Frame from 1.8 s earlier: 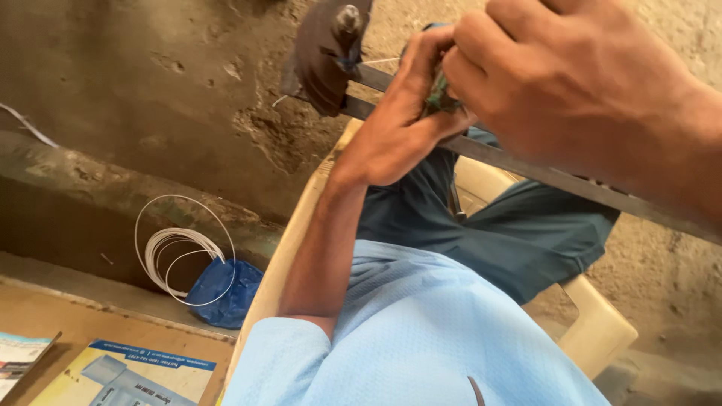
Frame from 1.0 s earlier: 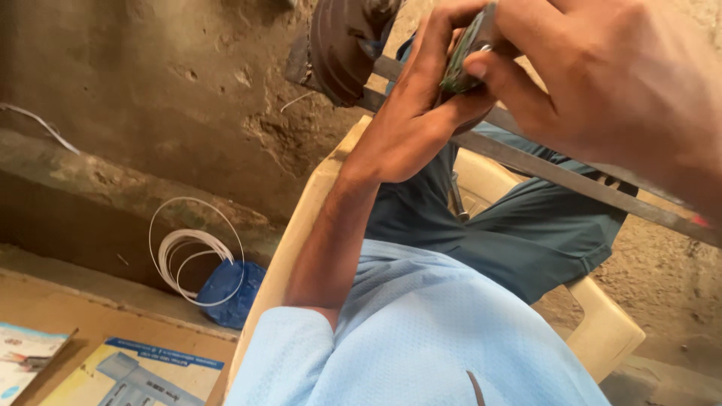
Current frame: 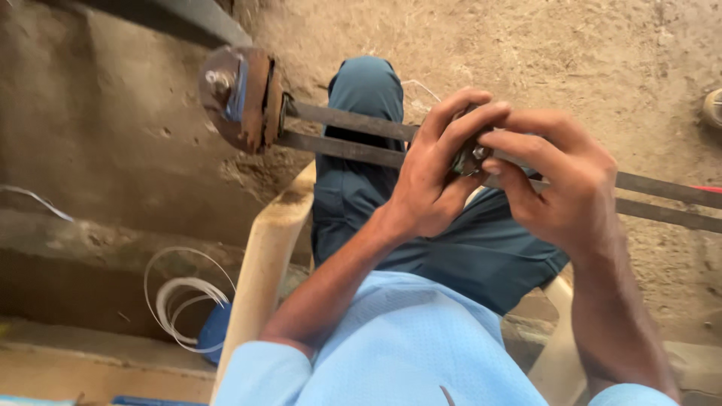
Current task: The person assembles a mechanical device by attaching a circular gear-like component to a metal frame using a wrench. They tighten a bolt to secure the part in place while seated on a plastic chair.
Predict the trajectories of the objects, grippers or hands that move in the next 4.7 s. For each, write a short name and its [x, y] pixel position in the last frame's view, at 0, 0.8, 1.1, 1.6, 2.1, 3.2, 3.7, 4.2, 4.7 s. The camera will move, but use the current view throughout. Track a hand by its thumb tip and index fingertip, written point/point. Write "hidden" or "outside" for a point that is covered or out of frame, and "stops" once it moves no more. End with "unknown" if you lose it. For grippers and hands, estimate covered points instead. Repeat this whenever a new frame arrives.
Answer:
twin-rail metal frame: [496, 160] [481, 175] [481, 170] [501, 175] [483, 183] [466, 192] [485, 179] [489, 175] [486, 172]
brown toothed gear-like block: [468, 156] [456, 150] [444, 150] [449, 153] [456, 156] [450, 156] [449, 148] [452, 163] [443, 169]
silver wrench: [425, 227] [425, 227] [425, 227] [436, 223] [497, 225] [462, 172] [447, 186] [450, 196] [449, 201]
left hand: [488, 167]/[495, 110] [474, 150]/[478, 124] [467, 149]/[458, 138] [470, 161]/[457, 137] [489, 175]/[473, 129] [464, 160]/[466, 125] [438, 95]/[422, 96] [467, 118]/[452, 130] [468, 122]/[443, 129]
right hand: [485, 154]/[490, 132] [497, 147]/[504, 142] [443, 217]/[452, 217] [434, 226]/[432, 212] [491, 169]/[494, 159] [482, 133]/[495, 139] [473, 140]/[493, 149] [474, 148]/[494, 155] [491, 150]/[491, 163]

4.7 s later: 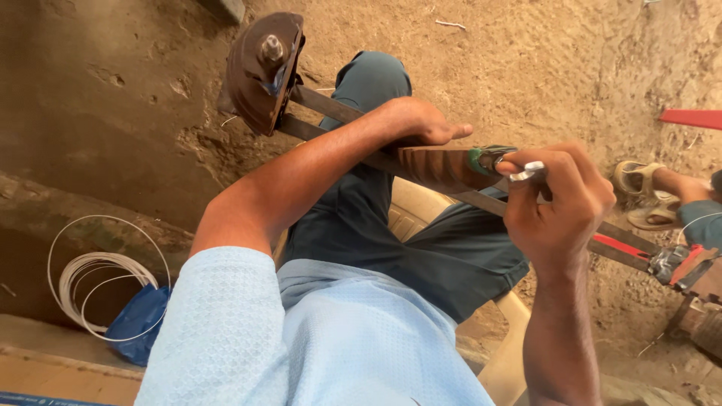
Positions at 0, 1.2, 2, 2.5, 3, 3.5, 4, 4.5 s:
brown toothed gear-like block: [446, 167] [447, 183] [444, 185] [439, 183] [424, 188] [441, 172] [434, 179] [439, 188]
silver wrench: [528, 174] [606, 199] [548, 198] [522, 216] [483, 221] [513, 193] [482, 198] [420, 243]
left hand: [471, 130]/[441, 133] [464, 133]/[430, 135] [462, 134]/[423, 139] [461, 133]/[422, 138] [462, 134]/[425, 136] [468, 133]/[433, 132] stops
right hand: [517, 152]/[516, 164] [631, 181]/[653, 171] [576, 183]/[587, 178] [522, 227]/[530, 221] [440, 232]/[478, 208] [485, 185]/[510, 180] [458, 212]/[489, 187] [428, 241]/[449, 236]

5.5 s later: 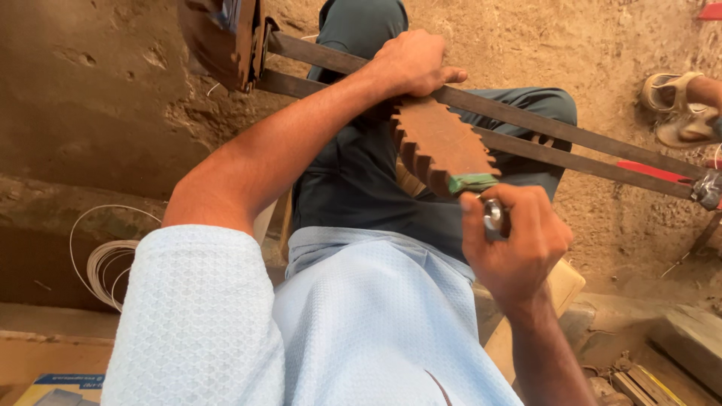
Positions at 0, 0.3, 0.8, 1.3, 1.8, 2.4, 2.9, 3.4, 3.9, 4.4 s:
twin-rail metal frame: [479, 122] [480, 123] [486, 123] [474, 120] [475, 120] [453, 107] [456, 111] [441, 121] [435, 123] [431, 125]
brown toothed gear-like block: [442, 147] [443, 147] [461, 127] [468, 110] [472, 110] [460, 110] [468, 103] [439, 103] [436, 92] [433, 96]
silver wrench: [494, 217] [480, 215] [526, 167] [528, 116] [529, 121] [508, 131] [502, 119] [509, 116] [492, 108] [504, 88]
left hand: [463, 77]/[430, 70] [463, 78]/[429, 74] [464, 74]/[426, 81] [468, 73]/[440, 81] [476, 51]/[454, 50] [499, 130]/[510, 70] [495, 108]/[492, 32] [467, 130]/[480, 66] [473, 127]/[479, 52] [476, 129]/[473, 49]
right hand: [465, 194]/[487, 195] [466, 199]/[484, 198] [511, 144]/[527, 157] [517, 122]/[557, 93] [517, 132]/[545, 102] [503, 129]/[530, 118] [499, 119]/[520, 103] [497, 114]/[513, 99] [491, 115]/[489, 80] [490, 92]/[511, 82]

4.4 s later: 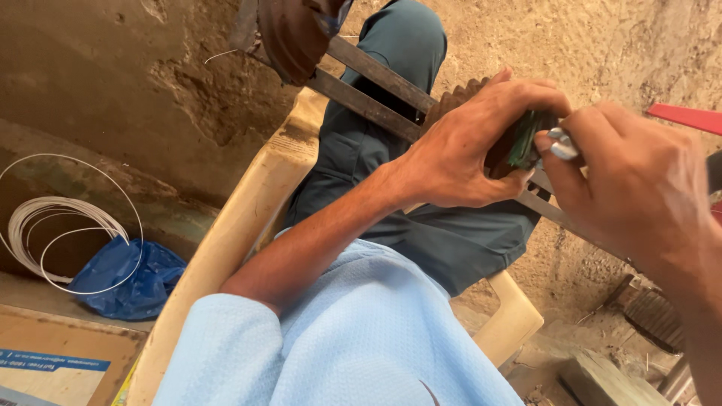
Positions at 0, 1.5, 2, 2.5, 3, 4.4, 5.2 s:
twin-rail metal frame: [485, 160] [526, 170] [535, 162] [595, 163] [655, 196] [612, 181] [568, 161]
brown toothed gear-like block: [496, 133] [516, 139] [529, 137] [562, 126] [576, 137] [573, 161] [540, 133]
silver wrench: [563, 145] [604, 114] [545, 202] [569, 219] [430, 186] hidden [629, 201]
left hand: [525, 176]/[559, 104] [511, 182]/[551, 91] [523, 180]/[568, 82] [565, 183]/[611, 124] [567, 149]/[611, 120] [589, 173]/[619, 160] [558, 172]/[634, 133]
right hand: [548, 144]/[572, 142] [582, 130]/[602, 105] [552, 172]/[566, 158] [588, 184]/[587, 154] [434, 155]/[435, 155] [488, 139]/[487, 115] [607, 200]/[627, 176]

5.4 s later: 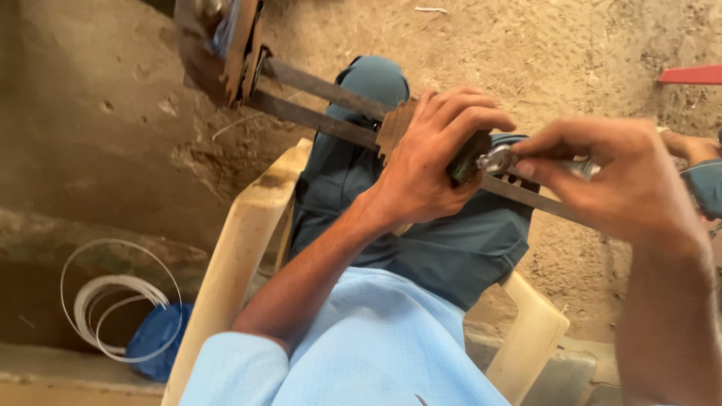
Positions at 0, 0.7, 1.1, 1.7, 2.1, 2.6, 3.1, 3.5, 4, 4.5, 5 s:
twin-rail metal frame: [474, 160] [469, 158] [470, 156] [468, 153] [468, 154] [465, 155] [440, 160] [453, 171] [449, 161] [476, 163] [474, 167]
brown toothed gear-like block: [438, 143] [443, 143] [439, 144] [439, 143] [439, 142] [439, 146] [430, 139] [444, 147] [441, 145] [455, 136] [455, 145]
silver wrench: [539, 165] [533, 141] [536, 156] [534, 166] [523, 169] [519, 179] [509, 160] [514, 159] [512, 160] [527, 152] [528, 151]
left hand: [482, 167]/[509, 122] [487, 177]/[500, 114] [486, 171]/[499, 122] [489, 171]/[499, 123] [494, 171]/[498, 123] [497, 175]/[510, 115] [496, 180]/[530, 118] [428, 190]/[418, 165] [376, 133]/[405, 131] [384, 127]/[395, 126] [393, 130]/[396, 125]
right hand: [523, 169]/[520, 149] [515, 158]/[511, 140] [506, 164]/[513, 150] [509, 169]/[506, 156] [504, 173]/[503, 175] [488, 181]/[502, 171] [495, 166]/[505, 164] [502, 160]/[510, 169] [495, 163]/[509, 167] [502, 149]/[521, 148] [482, 146]/[515, 117]

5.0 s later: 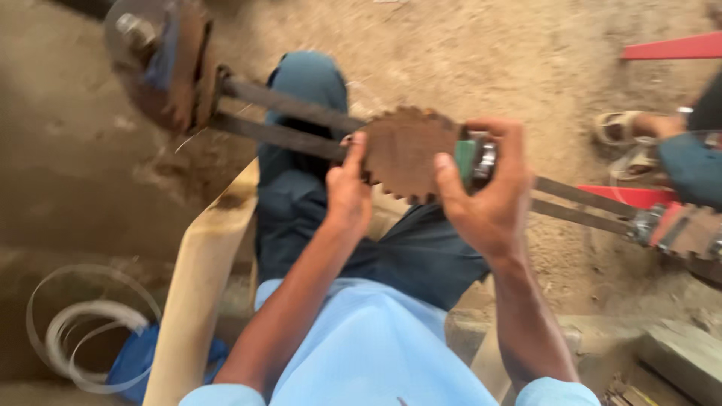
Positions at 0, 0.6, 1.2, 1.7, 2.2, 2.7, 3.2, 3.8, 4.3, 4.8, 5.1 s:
brown toothed gear-like block: [417, 155] [398, 153] [421, 157] [421, 158] [425, 157] [424, 157] [424, 160] [423, 161] [429, 154] [446, 141] [440, 144]
silver wrench: [485, 160] [431, 162] [503, 174] [496, 140] [508, 160] [498, 139] [506, 164] [478, 216] [488, 201] [522, 172] [517, 133]
left hand: [357, 141]/[360, 135] [361, 142]/[372, 140] [364, 141]/[370, 143] [364, 143]/[371, 146] [366, 142]/[373, 145] [367, 143]/[374, 145] [367, 142]/[374, 144] [367, 142]/[374, 145] [368, 146]/[372, 145] [374, 148]/[372, 146] [361, 145]/[371, 147]
right hand: [440, 157]/[469, 127] [377, 177]/[418, 123] [500, 174]/[489, 159] [481, 169]/[487, 152] [481, 172]/[487, 165] [479, 164]/[483, 149] [484, 174]/[485, 175] [481, 179]/[467, 193] [488, 174]/[478, 184] [507, 143]/[518, 144] [491, 140]/[509, 112]

